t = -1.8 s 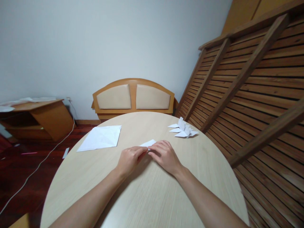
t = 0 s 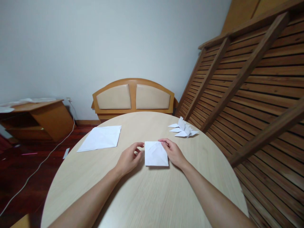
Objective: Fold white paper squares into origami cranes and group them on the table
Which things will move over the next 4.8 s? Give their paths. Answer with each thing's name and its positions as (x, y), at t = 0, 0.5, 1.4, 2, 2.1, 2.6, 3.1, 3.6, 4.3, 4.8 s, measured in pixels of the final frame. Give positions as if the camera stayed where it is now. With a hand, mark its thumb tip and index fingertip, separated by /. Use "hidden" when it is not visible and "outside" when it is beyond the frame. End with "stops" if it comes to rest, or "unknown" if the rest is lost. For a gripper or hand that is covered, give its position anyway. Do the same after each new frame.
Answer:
folded white paper square: (156, 153) (152, 161) (149, 161) (148, 160) (148, 159) (146, 160) (148, 167) (148, 164) (151, 163) (158, 158)
left hand: (142, 152)/(145, 145) (143, 151)/(146, 152) (144, 150)/(145, 147) (145, 151)/(147, 145) (144, 150)/(146, 144) (144, 149)/(146, 149) (148, 154)/(151, 153) (145, 150)/(148, 152) (147, 150)/(148, 153) (148, 154)/(147, 155)
right hand: (161, 143)/(158, 142) (163, 142)/(155, 144) (160, 144)/(161, 139) (160, 146)/(160, 140) (160, 146)/(159, 140) (158, 147)/(157, 146) (153, 152)/(152, 154) (163, 142)/(163, 145) (162, 141)/(160, 138) (157, 148)/(159, 135)

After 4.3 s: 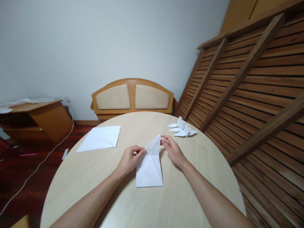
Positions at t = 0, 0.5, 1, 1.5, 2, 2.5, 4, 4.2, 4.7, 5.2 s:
folded white paper square: (150, 163) (157, 158) (149, 153) (150, 155) (148, 153) stops
left hand: (146, 150)/(148, 152) (147, 154)/(146, 155) (142, 151)/(144, 152) (144, 159)/(148, 153) (144, 162)/(144, 148) (143, 160)/(143, 148) (146, 160)/(150, 152) (145, 157)/(149, 151) (145, 162)/(150, 154) (144, 159)/(151, 154)
right hand: (161, 141)/(160, 138) (156, 147)/(158, 135) (149, 171)/(145, 152) (154, 169)/(147, 155) (158, 165)/(149, 160) (154, 155)/(153, 155) (149, 159)/(149, 148) (152, 156)/(150, 148) (153, 158)/(150, 149) (152, 161)/(149, 150)

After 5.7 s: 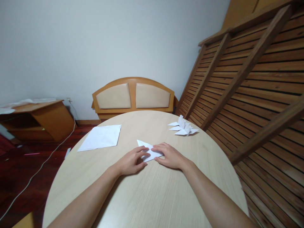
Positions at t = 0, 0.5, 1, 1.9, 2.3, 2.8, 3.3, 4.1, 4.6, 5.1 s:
folded white paper square: (150, 151) (146, 145) (147, 145) (151, 153) (147, 154) (150, 152) (150, 152) (152, 150) (152, 148) (152, 151)
left hand: (145, 164)/(150, 156) (145, 157)/(149, 150) (147, 160)/(149, 149) (146, 157)/(148, 157) (148, 165)/(148, 153) (146, 162)/(150, 154) (147, 160)/(149, 153) (144, 152)/(150, 148) (141, 151)/(146, 145) (141, 149)/(148, 142)
right hand: (155, 159)/(150, 151) (148, 164)/(146, 155) (154, 155)/(155, 145) (154, 159)/(151, 153) (157, 158)/(150, 153) (157, 156)/(152, 150) (156, 154)/(152, 151) (154, 152)/(151, 148) (160, 147)/(154, 141) (160, 139)/(157, 136)

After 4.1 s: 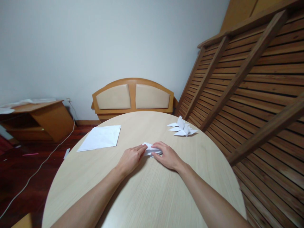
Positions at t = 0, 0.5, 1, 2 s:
folded white paper square: (151, 150) (151, 148) (152, 151) (158, 162)
right hand: (153, 153)/(151, 148) (159, 148)/(153, 141) (160, 139)/(156, 136) (159, 140)/(160, 149)

